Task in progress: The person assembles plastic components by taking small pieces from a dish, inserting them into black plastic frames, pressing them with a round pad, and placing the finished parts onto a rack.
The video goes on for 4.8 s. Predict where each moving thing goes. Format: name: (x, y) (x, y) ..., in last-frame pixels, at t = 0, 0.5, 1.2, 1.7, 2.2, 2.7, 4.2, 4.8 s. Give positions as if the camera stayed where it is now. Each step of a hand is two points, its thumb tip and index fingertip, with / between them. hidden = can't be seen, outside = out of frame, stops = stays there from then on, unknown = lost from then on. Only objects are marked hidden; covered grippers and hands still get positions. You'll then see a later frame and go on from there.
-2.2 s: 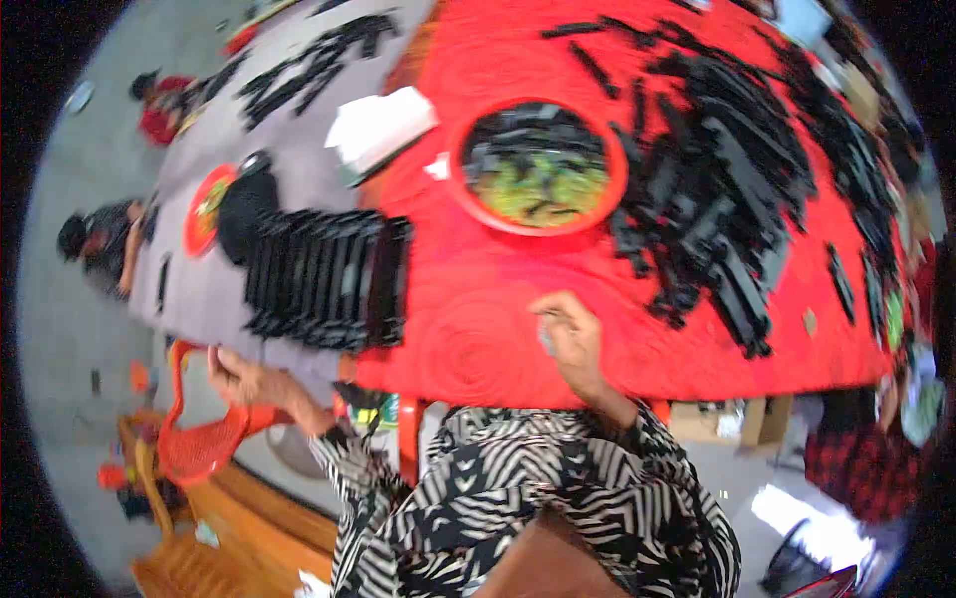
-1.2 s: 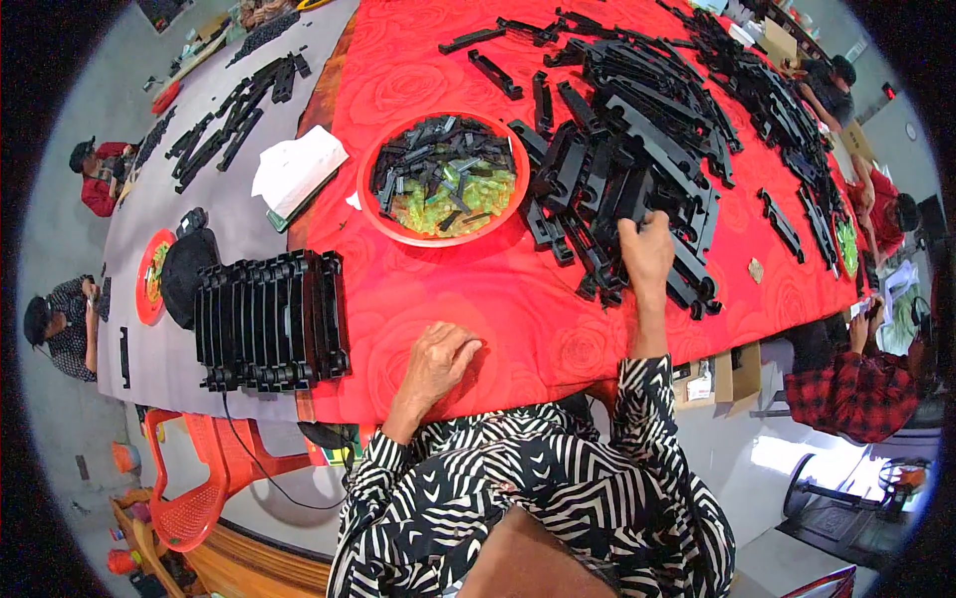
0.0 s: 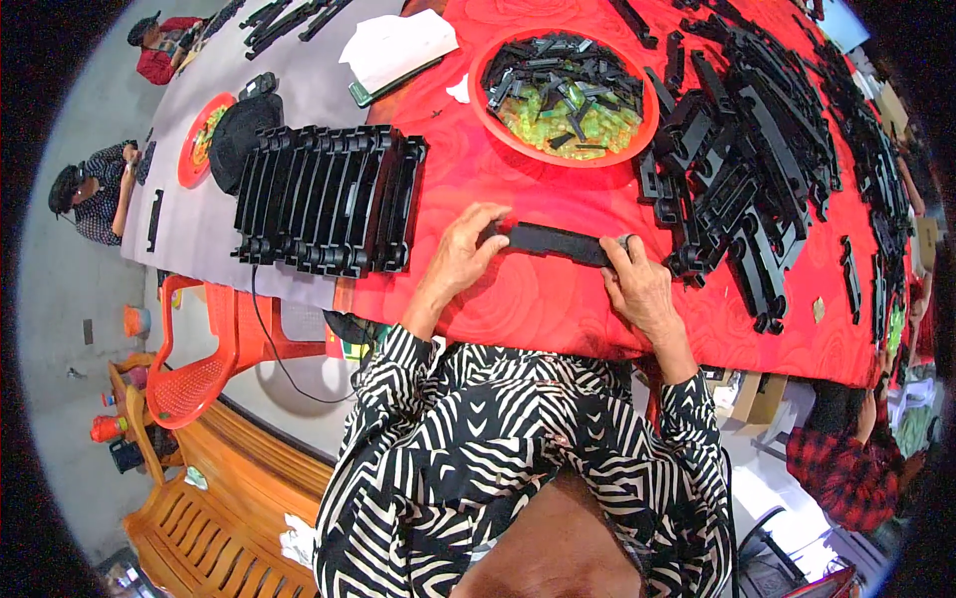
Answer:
small yellow-green vial: hidden hidden hidden hidden (548, 113) (558, 250) (562, 254) hidden
left hand: (501, 243)/(506, 211) (513, 255)/(512, 222) (531, 254)/(526, 223) (533, 259)/(530, 230) (530, 255)/(525, 222) (534, 269)/(527, 242) (544, 263)/(544, 249) (549, 259)/(550, 247)
right hand: (609, 269)/(607, 237) (607, 270)/(603, 254) (578, 131)/(576, 125) (530, 123)/(547, 125) (549, 112)/(556, 115) (578, 256)/(577, 245) (572, 264)/(576, 254) (639, 261)/(627, 237)

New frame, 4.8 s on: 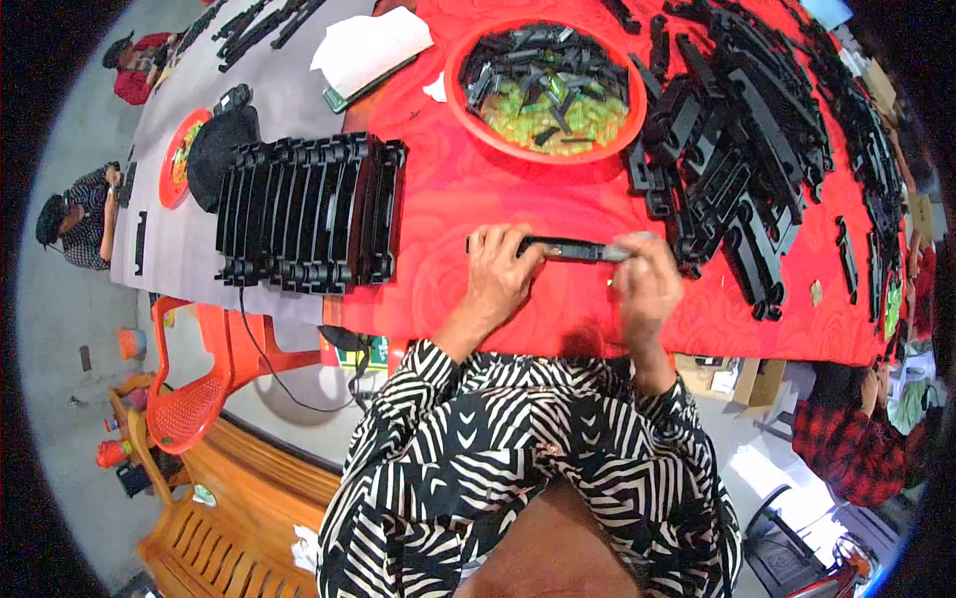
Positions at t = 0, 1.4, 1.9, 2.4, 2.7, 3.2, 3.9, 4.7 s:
pressing tool with round gray handle: (615, 254) (571, 244) (566, 241) (545, 242) (555, 246) (541, 245) (548, 234) (530, 242)
right hand: (628, 259)/(615, 236) (583, 230)/(563, 230) (574, 222)/(554, 225) (560, 223)/(543, 226) (562, 228)/(543, 232) (552, 226)/(533, 233) (564, 201)/(532, 221) (543, 201)/(524, 237)

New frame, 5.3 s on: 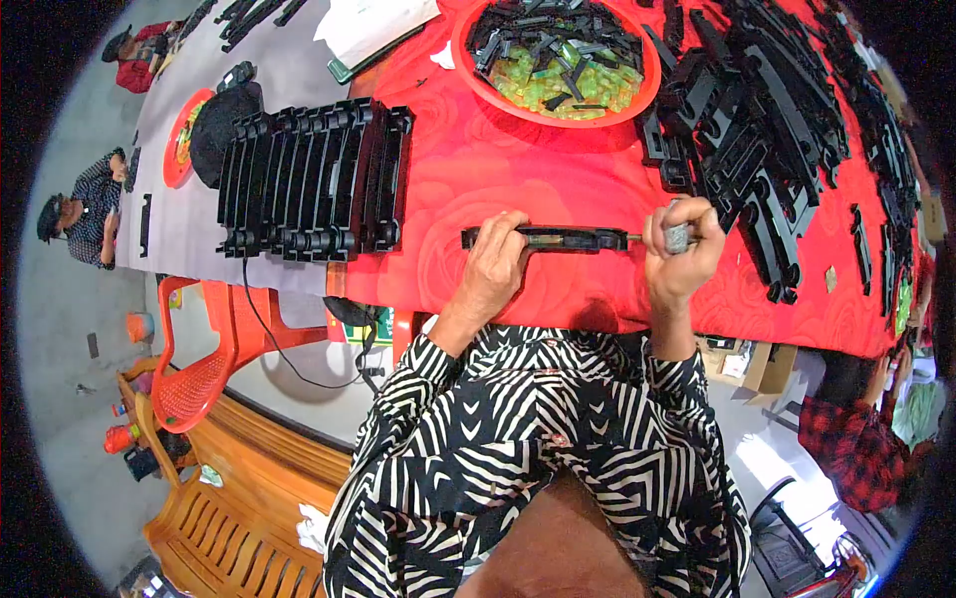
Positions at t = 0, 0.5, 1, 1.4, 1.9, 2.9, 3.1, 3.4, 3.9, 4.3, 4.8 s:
pressing tool with round gray handle: (675, 238) (612, 236) (627, 239) (558, 229) (535, 243) (546, 237) (662, 214) (643, 235) (613, 240) (565, 234) (584, 229)
left hand: (524, 249)/(522, 239) (518, 250)/(518, 237) (504, 251)/(502, 222) (512, 253)/(507, 223) (530, 252)/(529, 236) (525, 247)/(521, 225) (519, 248)/(514, 225) (529, 255)/(533, 237) stops
right hand: (716, 209)/(675, 219) (630, 219)/(601, 213) (640, 223)/(614, 213) (568, 212)/(540, 211) (543, 226)/(524, 236) (563, 215)/(541, 221) (679, 196)/(656, 192) (657, 214)/(640, 210) (623, 221)/(604, 218) (578, 214)/(554, 221) (563, 219)/(544, 222)

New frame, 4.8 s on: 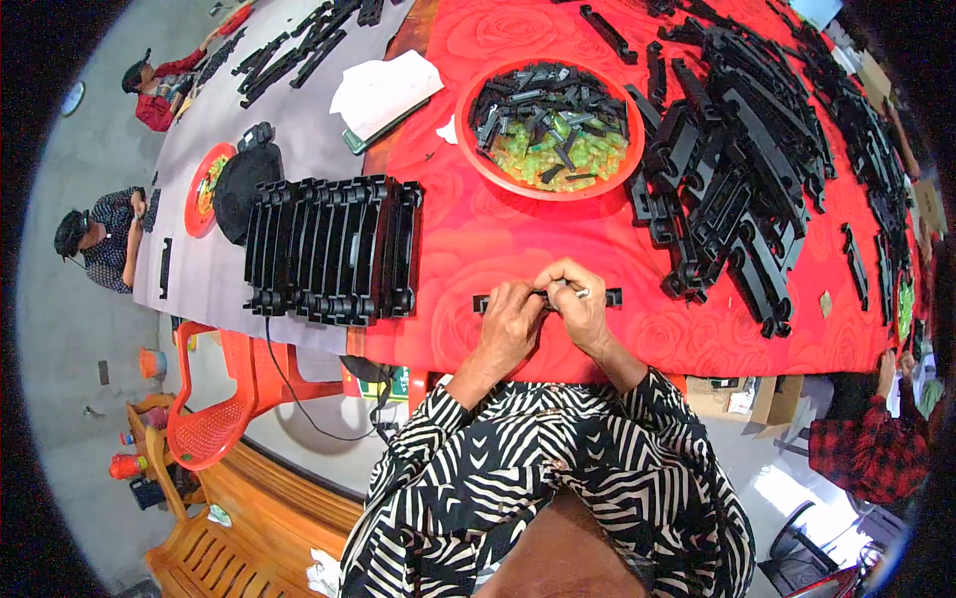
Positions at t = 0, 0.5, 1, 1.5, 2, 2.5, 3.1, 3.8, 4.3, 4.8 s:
pressing tool with round gray handle: (580, 292) (571, 271) (561, 249) (550, 223) (587, 236) (600, 268) (592, 274) (596, 272) (599, 271) (581, 279)
small black plastic strip: hidden hidden hidden (525, 245) (534, 265) (551, 276) (548, 285) (555, 293) stops
left hand: (538, 314)/(537, 304) (540, 303)/(537, 290) (515, 243)/(510, 226) (511, 236)/(531, 249) (508, 263)/(513, 291) (535, 284)/(531, 286) (513, 308)/(507, 294) (544, 305)/(540, 291) (543, 305)/(539, 294) (538, 310)/(538, 297)
right hand: (560, 283)/(543, 287) (565, 164)/(558, 156) (551, 165)/(552, 163) (543, 248)/(540, 232) (569, 271)/(555, 248) (561, 272)/(567, 272) (566, 276)/(576, 280) (569, 284)/(583, 287) (613, 249)/(590, 243) (592, 263)/(570, 254)

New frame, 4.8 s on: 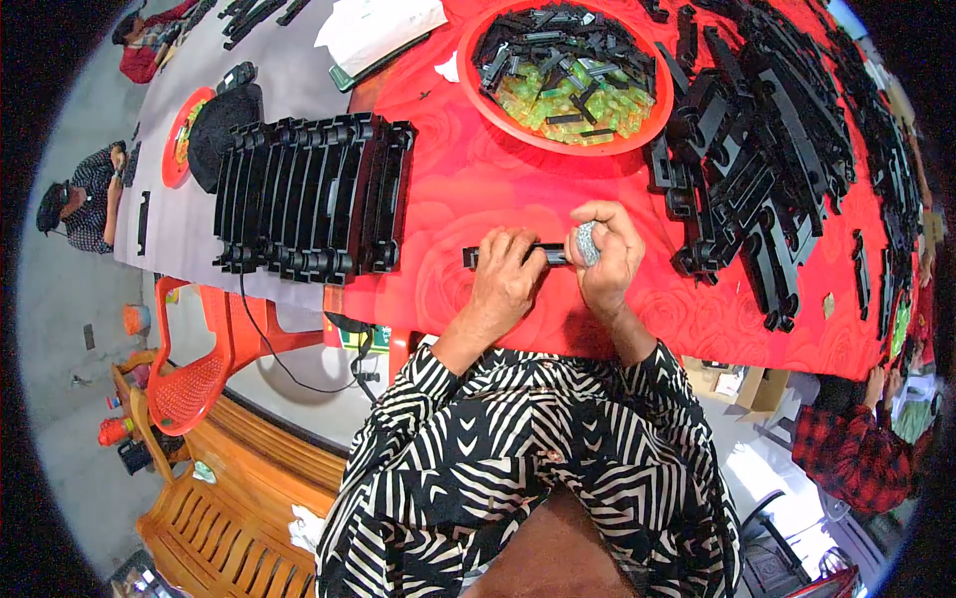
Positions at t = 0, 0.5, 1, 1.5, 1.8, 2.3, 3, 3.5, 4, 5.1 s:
long black plastic frame: (547, 254) (544, 255) (551, 255) (548, 255) (544, 254) (550, 254) (551, 250) (535, 254) (518, 245) (551, 255)
pressing tool with round gray handle: (587, 244) (567, 248) (599, 238) (583, 246) (584, 242) (660, 253) (651, 273) (648, 271) (647, 267) (610, 236)
small black plastic strip: (554, 254) (559, 254) (565, 255) (562, 254) (561, 253) (559, 253) hidden hidden (517, 240) hidden
left hand: (535, 271)/(536, 257) (550, 265)/(548, 255) (548, 268)/(550, 256) (545, 270)/(548, 257) (545, 269)/(546, 256) (544, 267)/(545, 255) (550, 235)/(546, 226) (525, 233)/(535, 200) (489, 222)/(493, 197) (545, 245)/(542, 232)
right hand: (601, 227)/(578, 215) (582, 226)/(562, 220) (616, 222)/(592, 208) (598, 231)/(574, 223) (597, 228)/(573, 221) (682, 232)/(661, 226) (665, 249)/(656, 242) (660, 243)/(648, 242) (659, 239)/(646, 235) (624, 227)/(614, 203)

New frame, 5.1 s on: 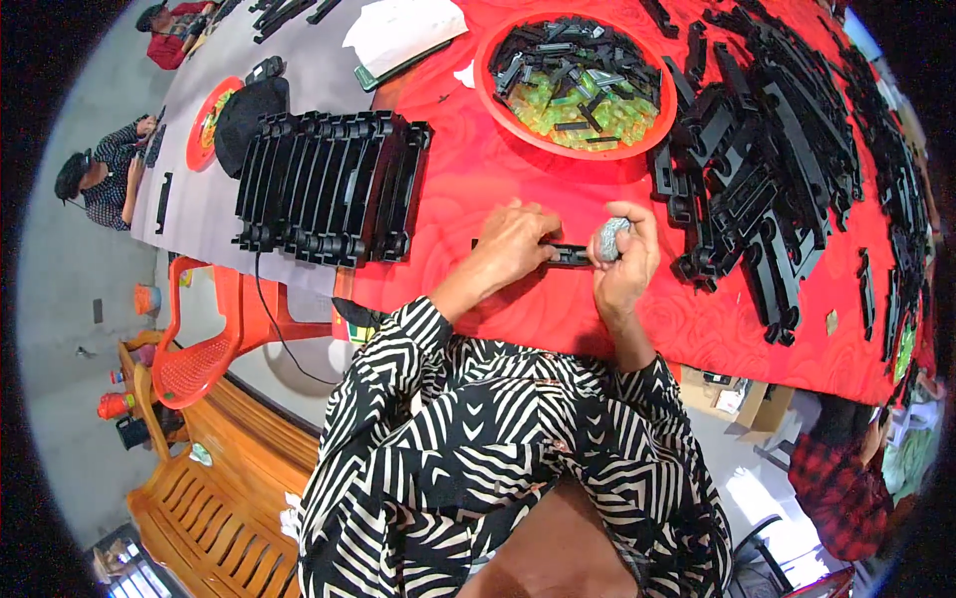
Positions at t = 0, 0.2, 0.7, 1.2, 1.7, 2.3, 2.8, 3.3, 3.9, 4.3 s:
pressing tool with round gray handle: (612, 238) (609, 241) (606, 233) (598, 237) (589, 230) (594, 232) (588, 234) (628, 224) (605, 232) (612, 234)
right hand: (626, 230)/(618, 206) (619, 231)/(608, 208) (616, 226)/(601, 208) (611, 226)/(591, 213) (599, 215)/(582, 209) (608, 219)/(587, 213) (597, 218)/(579, 215) (645, 214)/(628, 191) (620, 218)/(600, 208) (624, 213)/(613, 209)

